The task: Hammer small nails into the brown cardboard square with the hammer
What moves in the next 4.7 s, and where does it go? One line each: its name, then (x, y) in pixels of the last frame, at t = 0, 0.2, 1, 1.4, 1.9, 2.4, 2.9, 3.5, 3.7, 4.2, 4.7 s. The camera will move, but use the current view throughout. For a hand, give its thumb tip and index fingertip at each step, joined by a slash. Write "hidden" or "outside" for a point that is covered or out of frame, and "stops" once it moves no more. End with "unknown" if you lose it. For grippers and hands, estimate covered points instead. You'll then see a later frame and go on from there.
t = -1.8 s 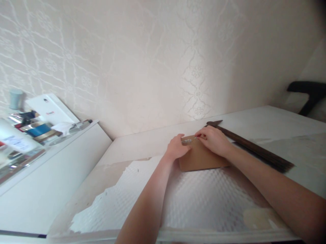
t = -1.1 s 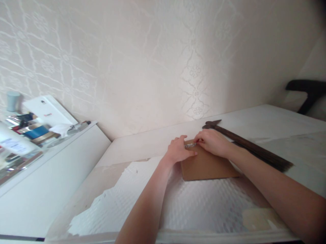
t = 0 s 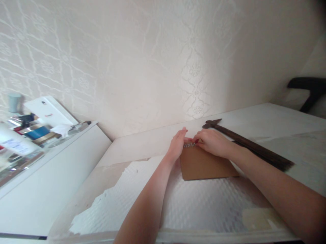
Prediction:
brown cardboard square: (207, 159) (207, 159) (206, 158) (206, 158) (206, 158) (206, 158) (198, 153) stops
dark long-handled hammer: (243, 141) (243, 141) (243, 140) (247, 138) (231, 121) (231, 121) (229, 122) (227, 125) stops
left hand: (185, 127)/(190, 131) (185, 127)/(191, 132) (186, 128)/(196, 138) (195, 144)/(190, 132) (192, 149)/(190, 132) (203, 152)/(192, 133) (194, 146)/(187, 132) (194, 146)/(188, 137) stops
right hand: (198, 142)/(194, 145) (199, 142)/(193, 143) (222, 131)/(223, 125) (224, 129)/(223, 122) (212, 123)/(204, 118) (213, 126)/(204, 123) (211, 126)/(202, 124) (207, 129)/(199, 127) stops

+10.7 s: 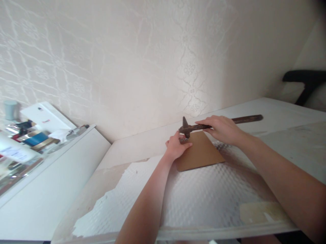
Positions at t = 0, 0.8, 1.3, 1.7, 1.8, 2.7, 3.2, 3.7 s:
right hand: (205, 127)/(195, 125) (205, 128)/(195, 124) (204, 128)/(195, 125) (205, 127)/(195, 124) (204, 127)/(195, 125) (204, 128)/(195, 125) (204, 129)/(195, 125) (204, 121)/(195, 115)

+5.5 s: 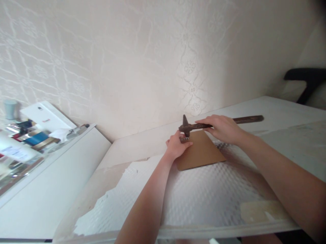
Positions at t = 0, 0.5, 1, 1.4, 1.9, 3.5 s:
brown cardboard square: (198, 150) (197, 149) (212, 142) (224, 135) (255, 125) (261, 122)
dark long-handled hammer: (222, 123) (228, 125) (236, 130) (285, 119) (293, 111) (294, 114)
left hand: (192, 144)/(187, 136) (194, 144)/(185, 129) unknown
right hand: (205, 127)/(195, 124) (208, 124)/(199, 118) (220, 119)/(219, 112) (267, 112)/(267, 104) (280, 105)/(276, 98) unknown

